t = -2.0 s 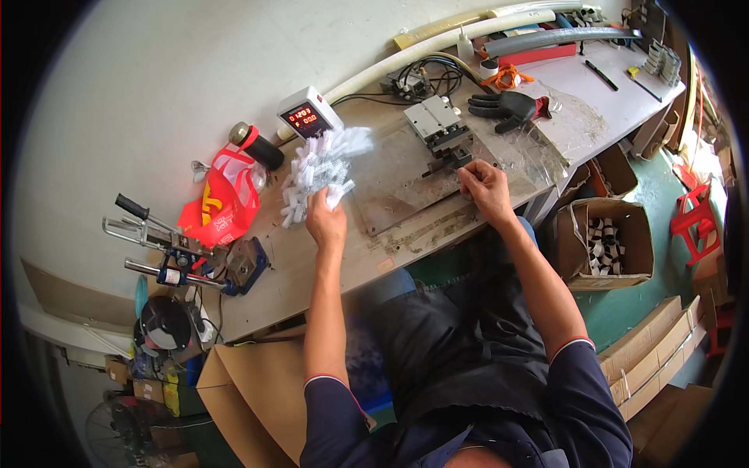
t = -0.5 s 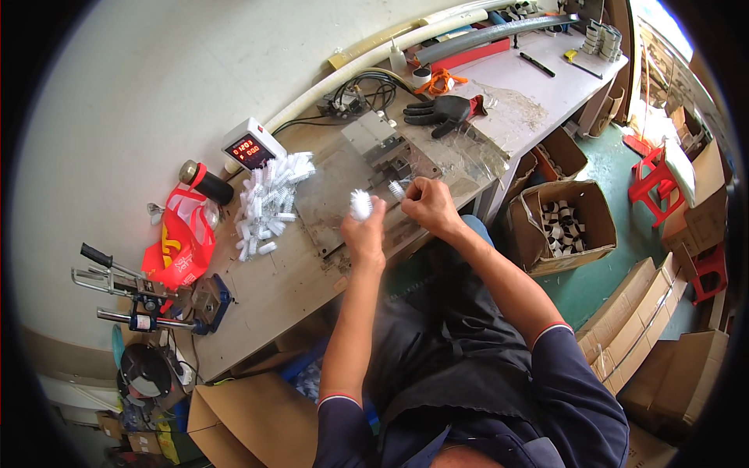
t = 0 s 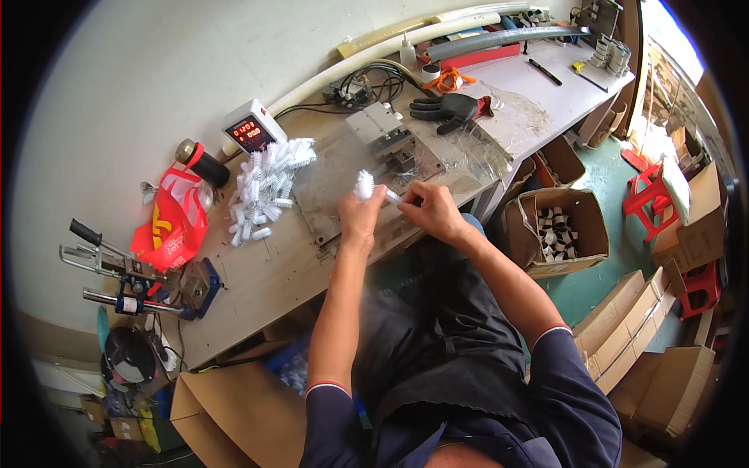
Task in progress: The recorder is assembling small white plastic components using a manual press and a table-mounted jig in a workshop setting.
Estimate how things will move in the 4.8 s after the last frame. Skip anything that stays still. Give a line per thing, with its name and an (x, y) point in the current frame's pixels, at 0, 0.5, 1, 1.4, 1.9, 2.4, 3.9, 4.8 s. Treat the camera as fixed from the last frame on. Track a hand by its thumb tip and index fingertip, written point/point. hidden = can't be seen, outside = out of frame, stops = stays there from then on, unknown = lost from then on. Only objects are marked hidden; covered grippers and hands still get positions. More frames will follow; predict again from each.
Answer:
bunch of small white brushes: (364, 185) (355, 175) (327, 184) (331, 186) (370, 184) (383, 183) (369, 185) (368, 190)
small white brush: (392, 197) (398, 183) (399, 168) (400, 166) hidden hidden (375, 165) (375, 169)
left hand: (382, 187)/(381, 191) (371, 174)/(370, 176) (340, 176)/(340, 176) (342, 177)/(342, 179) (361, 189)/(356, 174) (369, 189)/(372, 175) (362, 191)/(363, 177) (366, 192)/(365, 183)
right hand: (407, 203)/(411, 200) (410, 194)/(414, 200) (408, 178)/(412, 179) (409, 176)/(413, 178) (404, 172)/(412, 175) (402, 172)/(408, 174) (677, 195)/(683, 194) (517, 248)/(518, 244)

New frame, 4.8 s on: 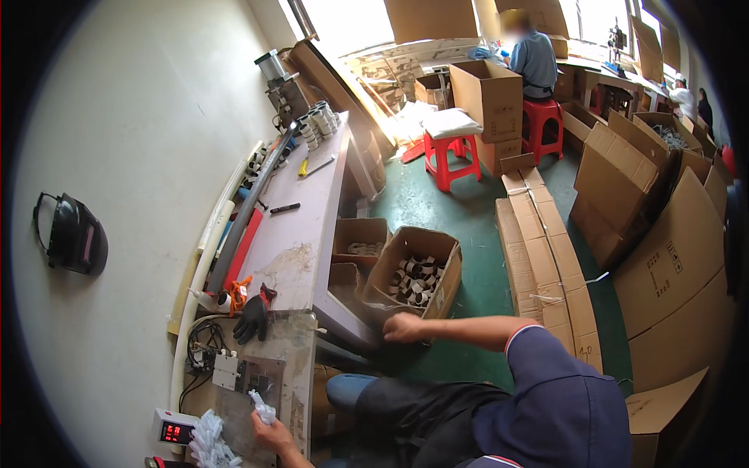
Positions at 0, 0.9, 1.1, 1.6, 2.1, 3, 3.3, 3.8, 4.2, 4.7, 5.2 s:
bunch of small white brushes: (266, 413) (265, 415) (263, 420) (262, 421) (309, 421) (336, 415) (333, 429) (315, 448) outside outside outside
small white brush: (255, 398) (256, 399) (253, 404) (253, 401) (306, 396) (321, 394) (314, 412) (302, 431) outside outside outside
left hand: (267, 415)/(260, 411) (267, 416)/(260, 411) (266, 419)/(259, 415) (266, 414)/(264, 416) (313, 410)/(314, 417) (326, 413)/(319, 410) (328, 431)/(314, 422) (315, 441)/(310, 441) outside outside outside
right hand: (386, 338)/(386, 333) (444, 179)/(441, 160) (446, 119)/(444, 101) (366, 267)/(361, 265) (311, 391)/(312, 393) (323, 391)/(315, 390) (315, 403)/(311, 403) (295, 424)/(299, 425) outside outside outside

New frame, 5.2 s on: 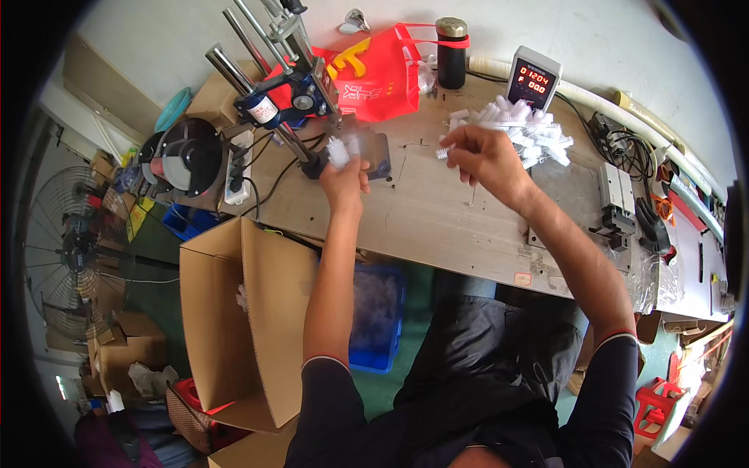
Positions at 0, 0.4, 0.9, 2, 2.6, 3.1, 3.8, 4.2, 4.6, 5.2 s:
black-handled press lever: (294, 5) (294, 5) outside (399, 71) (399, 82) (396, 77) (398, 73) (399, 74) (402, 66) (395, 82)
right hand: (453, 154)/(446, 149) (351, 19)/(347, 1) (303, 9)/outside (414, 80)/(414, 72) (407, 94)/(407, 88) (407, 91)/(408, 87) (414, 86)/(411, 79) (409, 84)/(409, 80) (416, 79)/(414, 73) (410, 94)/(410, 88)

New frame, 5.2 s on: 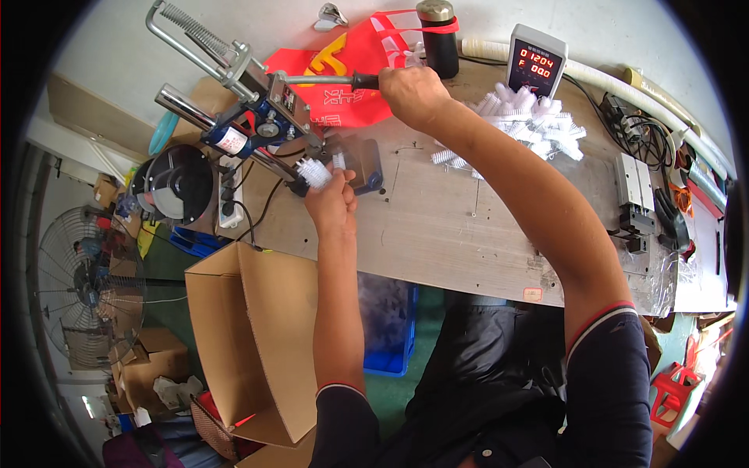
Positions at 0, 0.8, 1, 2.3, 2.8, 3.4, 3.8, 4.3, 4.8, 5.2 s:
bunch of small white brushes: (314, 173) (298, 232) (288, 266) hidden hidden hidden hidden hidden hidden hidden
small white brush: (338, 161) (328, 206) (317, 244) hidden hidden hidden hidden hidden hidden hidden
black-handled press lever: (377, 82) (218, 6) stops
small white brush: hidden hidden hidden hidden hidden hidden (535, 205) (591, 251) (607, 277) (622, 262)
left hand: (342, 169)/(340, 161) (328, 226)/(333, 209) (320, 259)/(328, 249) (420, 215)/(414, 199) (491, 164)/(483, 152) (488, 178)/(485, 175) (549, 230)/(550, 226) (594, 255)/(594, 248) (610, 256)/(614, 259) (608, 232)/(610, 228)
right hand: (398, 92)/(397, 85) (496, 122)/(493, 95) (524, 214)/(523, 197) (588, 263)/(588, 257) (595, 251)/(595, 244) (597, 246)/(597, 239) (561, 255)/(560, 249) (593, 285)/(592, 283) (611, 297)/(604, 301) (618, 286)/(613, 287)

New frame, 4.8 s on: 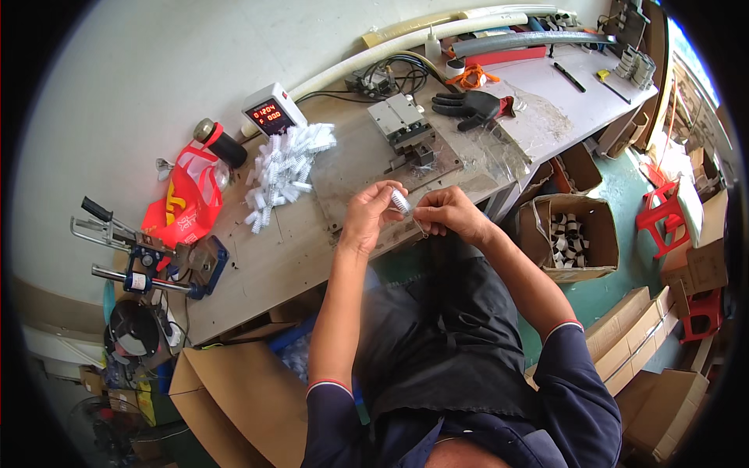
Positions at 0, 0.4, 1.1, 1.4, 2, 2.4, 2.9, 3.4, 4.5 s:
small white brush: (400, 202) (416, 180) (420, 165) (422, 162) (419, 157) (412, 159) (403, 162) (413, 175) hidden
left hand: (389, 187)/(399, 185) (380, 173)/(386, 168) (370, 176)/(370, 170) (373, 176)/(373, 171) (373, 177)/(369, 172) (385, 171)/(378, 168) (384, 177)/(384, 170) (392, 187)/(394, 182) (287, 192)/(284, 185)
right hand: (417, 213)/(419, 220) (428, 199)/(431, 203) (432, 179)/(436, 181) (432, 175)/(435, 178) (430, 169)/(436, 175) (428, 171)/(434, 174) (427, 172)/(430, 174) (426, 177)/(423, 164) (423, 175)/(422, 175)

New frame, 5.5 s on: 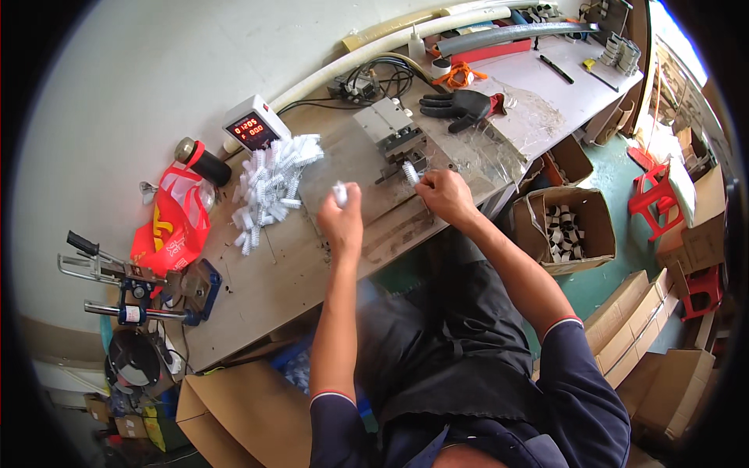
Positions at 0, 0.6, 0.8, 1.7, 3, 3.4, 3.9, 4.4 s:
bunch of small white brushes: (339, 194) (343, 190) (340, 190) hidden (261, 221) (251, 242) (355, 223) (355, 194)
small white brush: hidden hidden hidden hidden hidden hidden (372, 183) (412, 174)
left hand: (355, 187)/(353, 189) (351, 184)/(347, 186) (347, 186)/(343, 185) (388, 182)/(390, 174) (264, 221)/(257, 220) (260, 236)/(254, 238) (371, 218)/(371, 219) (371, 188)/(369, 195)
right hand: (418, 189)/(420, 190) (419, 178)/(422, 183) (417, 177)/(423, 182) (417, 171)/(421, 173) (418, 171)/(422, 175) (417, 171)/(422, 175) (377, 206)/(378, 211) (422, 189)/(425, 190)

